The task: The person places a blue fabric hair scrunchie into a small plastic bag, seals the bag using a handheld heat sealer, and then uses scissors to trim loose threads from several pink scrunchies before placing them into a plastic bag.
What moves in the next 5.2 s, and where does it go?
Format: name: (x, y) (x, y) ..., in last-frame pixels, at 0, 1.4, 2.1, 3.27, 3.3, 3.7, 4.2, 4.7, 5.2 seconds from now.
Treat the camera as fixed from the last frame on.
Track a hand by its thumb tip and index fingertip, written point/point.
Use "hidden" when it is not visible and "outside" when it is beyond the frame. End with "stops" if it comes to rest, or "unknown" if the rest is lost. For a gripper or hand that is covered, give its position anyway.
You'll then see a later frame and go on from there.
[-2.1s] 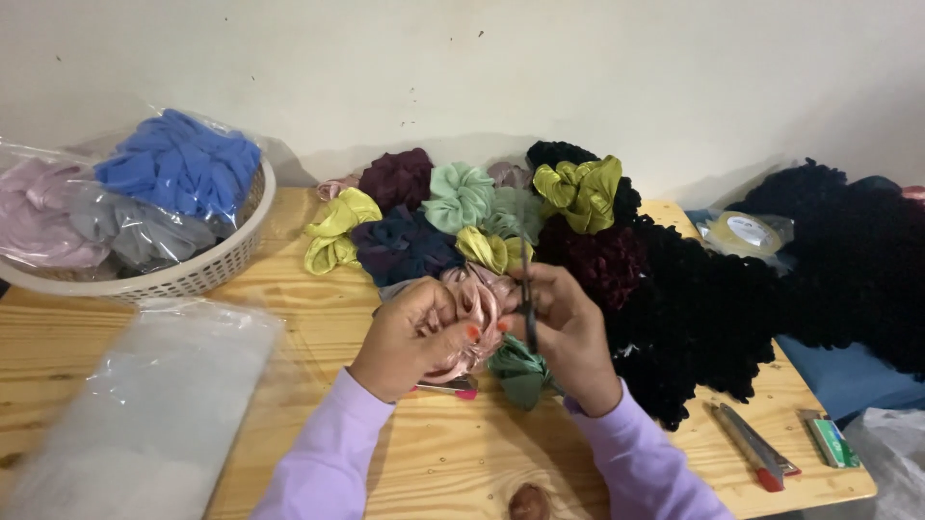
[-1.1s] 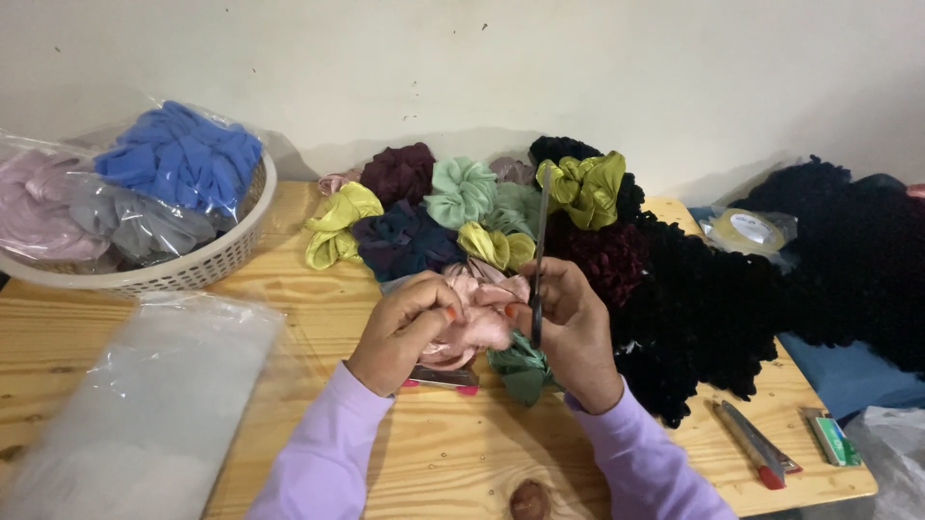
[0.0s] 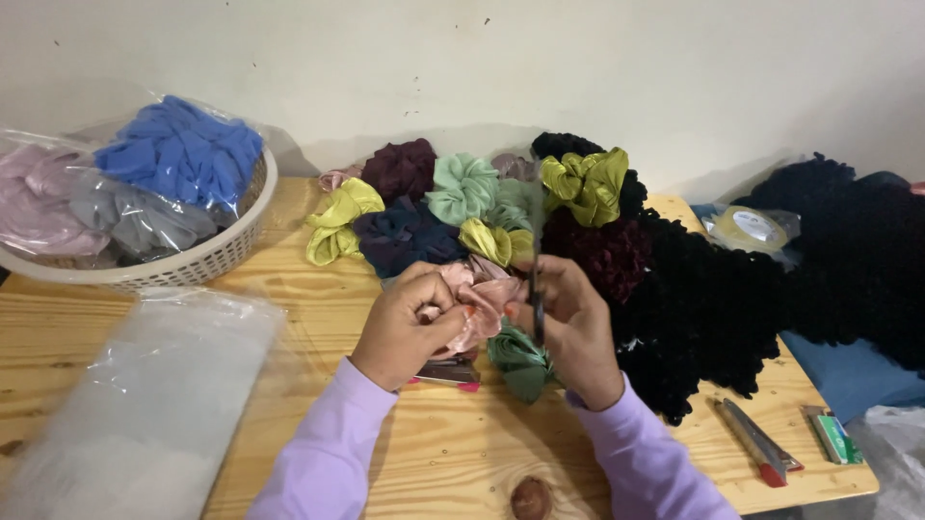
pink satin scrunchie: (471, 306) (407, 259) (411, 261) (483, 283) (482, 285) (454, 286) (469, 307) (457, 300) (447, 301)
black-handled scissors: (536, 264) (473, 317) (475, 318) (531, 291) (526, 294) (534, 289) (516, 288) (517, 283) (487, 303)
left hand: (456, 317)/(444, 320) (387, 259)/(393, 279) (400, 271)/(410, 274) (461, 316)/(461, 304) (454, 307)/(453, 293) (425, 279)/(400, 242) (476, 314)/(455, 289) (425, 280)/(415, 282) (461, 298)/(454, 277)
right hand: (499, 307)/(525, 256) (477, 365)/(465, 336) (478, 347)/(468, 342) (500, 309)/(518, 268) (497, 311)/(516, 268) (505, 319)/(522, 270) (495, 322)/(515, 271) (499, 318)/(516, 275) (483, 343)/(488, 289)

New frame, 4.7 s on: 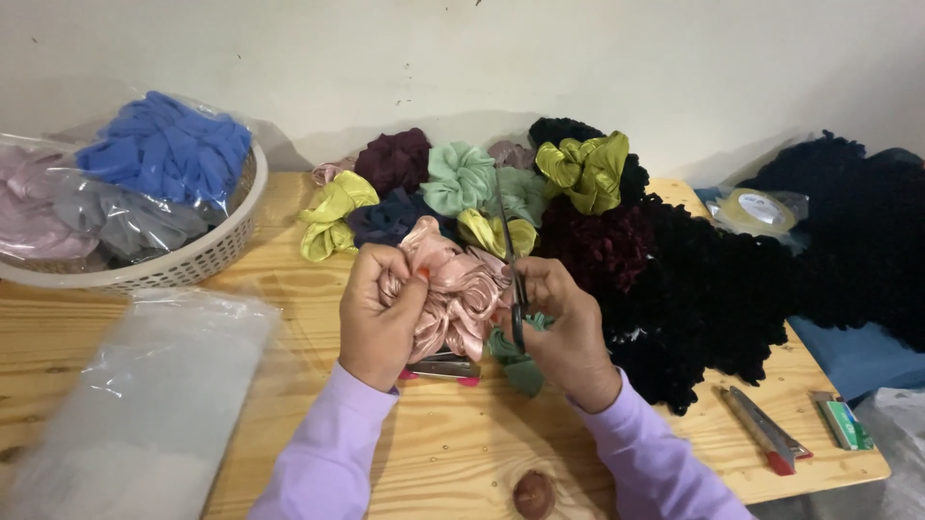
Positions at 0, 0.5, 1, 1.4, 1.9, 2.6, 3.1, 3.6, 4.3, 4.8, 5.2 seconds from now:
pink satin scrunchie: (451, 293) (440, 294) (395, 251) (410, 258) (417, 272) (461, 306) (456, 312) (474, 320) (456, 302) (449, 306) (436, 310)
black-handled scissors: (513, 274) (483, 295) (470, 315) (472, 315) (517, 307) (533, 269) (547, 255) (552, 256) (509, 292) (489, 296) (488, 284)
left hand: (418, 274)/(406, 276) (455, 292)/(447, 270) (396, 281)/(394, 225) (399, 284)/(416, 228) (399, 271)/(410, 228) (446, 292)/(441, 284) (450, 301)/(445, 279) (493, 320)/(452, 244) (424, 266)/(429, 276) (430, 270)/(435, 277) (405, 255)/(420, 276)
right hand: (495, 311)/(512, 266) (479, 336)/(483, 281) (483, 355)/(468, 304) (474, 363)/(459, 318) (498, 330)/(496, 284) (508, 299)/(525, 261) (513, 291)/(537, 242) (513, 302)/(533, 255) (487, 326)/(502, 278) (470, 338)/(474, 288) (463, 344)/(491, 245)

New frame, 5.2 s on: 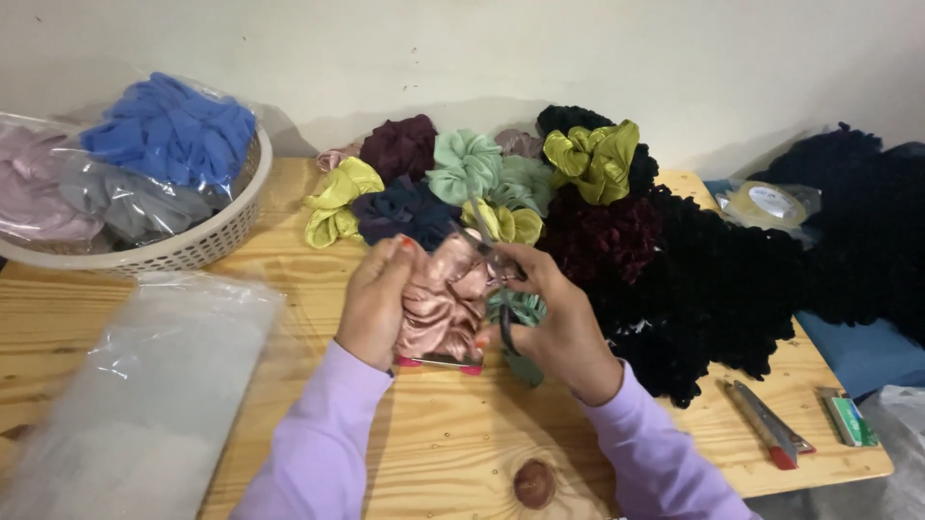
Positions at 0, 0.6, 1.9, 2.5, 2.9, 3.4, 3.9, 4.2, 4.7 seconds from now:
pink satin scrunchie: (442, 299) (453, 293) (395, 252) (471, 291) (464, 290) (479, 302) (436, 291) (446, 307) (439, 282)
black-handled scissors: (496, 274) (535, 271) (489, 308) (519, 287) (527, 278) (534, 273) (557, 256) (507, 295) (517, 284)
left hand: (411, 244)/(426, 265) (442, 286)/(440, 258) (394, 232)/(382, 198) (468, 303)/(468, 257) (435, 268)/(430, 274) (451, 316)/(470, 254) (422, 263)/(396, 263) (427, 256)/(411, 271) (413, 260)/(405, 254)
right hand: (469, 334)/(499, 235) (502, 289)/(524, 241) (499, 363)/(474, 320) (485, 327)/(503, 262) (495, 322)/(508, 267) (501, 324)/(510, 273) (512, 308)/(534, 244) (482, 341)/(489, 274) (489, 313)/(500, 254)

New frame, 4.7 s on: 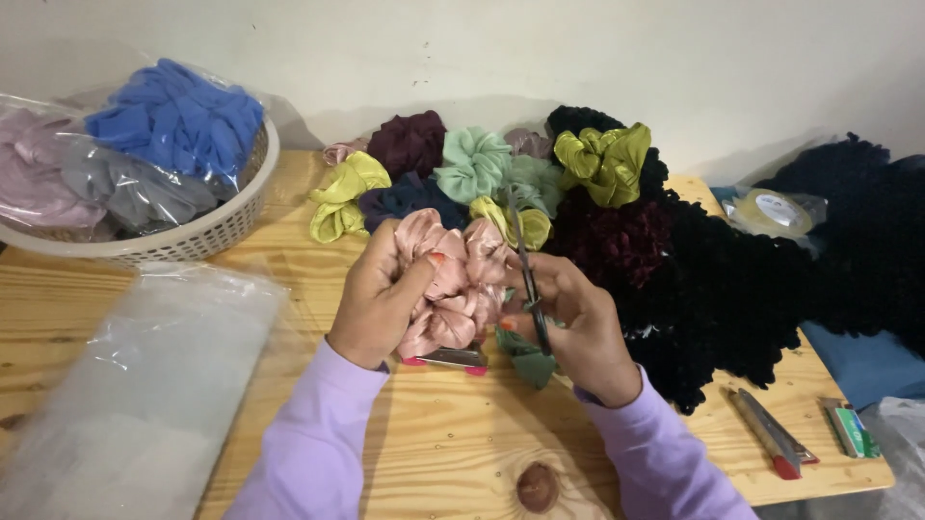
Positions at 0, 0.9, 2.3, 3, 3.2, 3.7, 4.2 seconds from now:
pink satin scrunchie: (449, 282) (388, 243) (457, 278) (417, 251) (459, 275) (492, 291) (499, 286)
black-handled scissors: (529, 286) (515, 327) (511, 262) (500, 274) hidden hidden hidden
left hand: (424, 258)/(417, 252) (342, 210)/(330, 213) (455, 255)/(421, 218) (382, 217)/(366, 200) (458, 259)/(421, 218) (504, 293)/(477, 304) (486, 296)/(468, 237)
right hand: (499, 314)/(513, 255) (503, 357)/(487, 312) (519, 290)/(523, 263) (518, 302)/(521, 274) (510, 292)/(508, 240) (495, 304)/(509, 254) (519, 272)/(525, 259)

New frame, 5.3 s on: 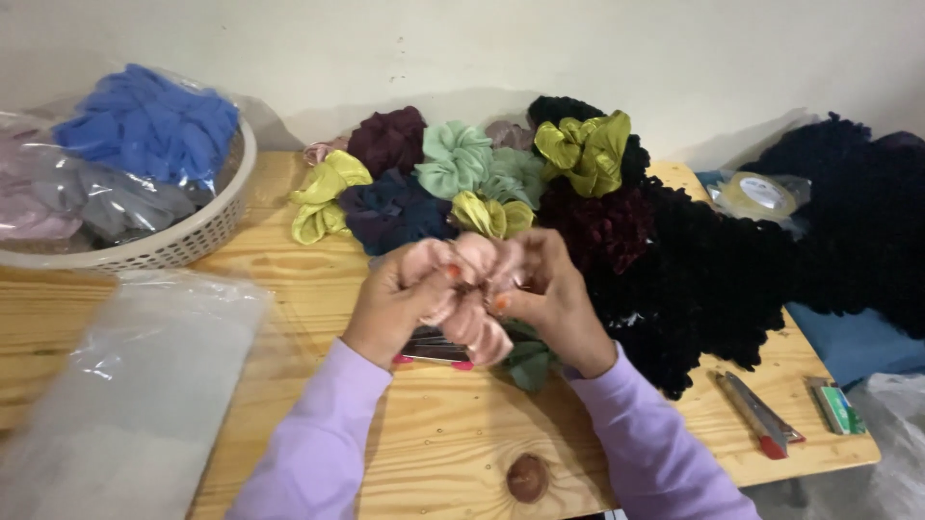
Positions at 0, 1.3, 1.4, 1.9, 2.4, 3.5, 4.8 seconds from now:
pink satin scrunchie: (467, 293) (494, 286) (492, 288) (482, 290) (483, 288) (489, 291) (521, 297)
small clear plastic bag: hidden hidden hidden (139, 409) (141, 408) (148, 393) (344, 300)
left hand: (470, 275)/(464, 273) (401, 266)/(383, 223) (330, 286)/(296, 240) (137, 484)/(83, 443) (128, 477)/(126, 447) outside/(70, 386) (199, 209)/(217, 222)
right hand: (488, 299)/(513, 244) (487, 277)/(503, 254) (483, 276)/(503, 255) (480, 281)/(490, 264) (484, 283)/(492, 265) (490, 282)/(499, 266) (509, 267)/(451, 230)

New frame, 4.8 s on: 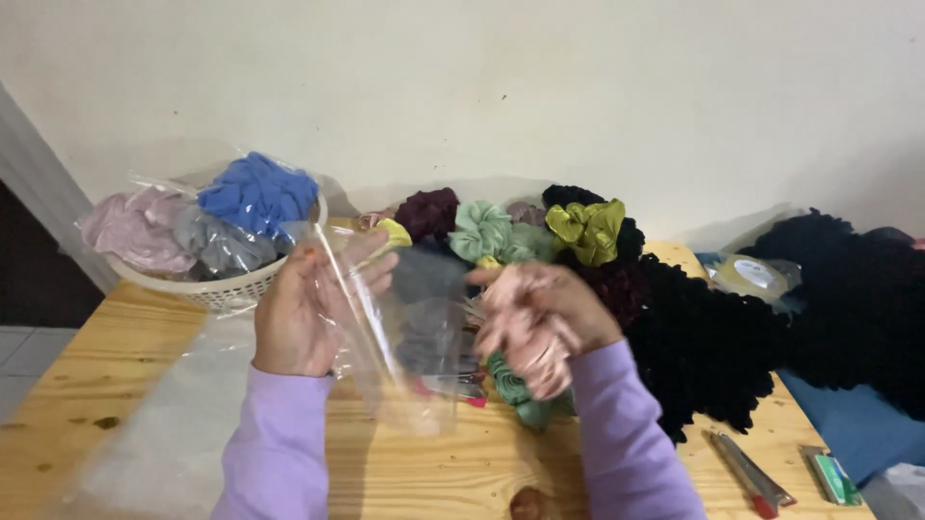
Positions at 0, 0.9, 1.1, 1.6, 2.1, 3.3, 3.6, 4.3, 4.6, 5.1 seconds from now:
pink satin scrunchie: (526, 329) (495, 325) (503, 332) (534, 295) (505, 349) (511, 345) (510, 343) (501, 344) (504, 321) (484, 315)
small clear plastic bag: (393, 325) (404, 312) (423, 288) (436, 336) (438, 351) (439, 368) (447, 384) (448, 371) (454, 329) (459, 354)
left hand: (309, 251)/(319, 261) (321, 260)/(330, 266) (383, 264)/(342, 202) (436, 297)/(435, 288) (434, 305)/(437, 292) (435, 316)/(440, 312) (455, 331)/(452, 325) (456, 335)/(443, 325) (460, 304)/(417, 280) (467, 312)/(459, 312)
right hand: (517, 304)/(477, 278) (475, 304)/(474, 264) (496, 320)/(476, 281) (524, 287)/(503, 260) (468, 331)/(462, 316) (474, 324)/(457, 315) (466, 334)/(459, 321) (471, 343)/(454, 315) (476, 311)/(481, 296) (453, 328)/(461, 313)

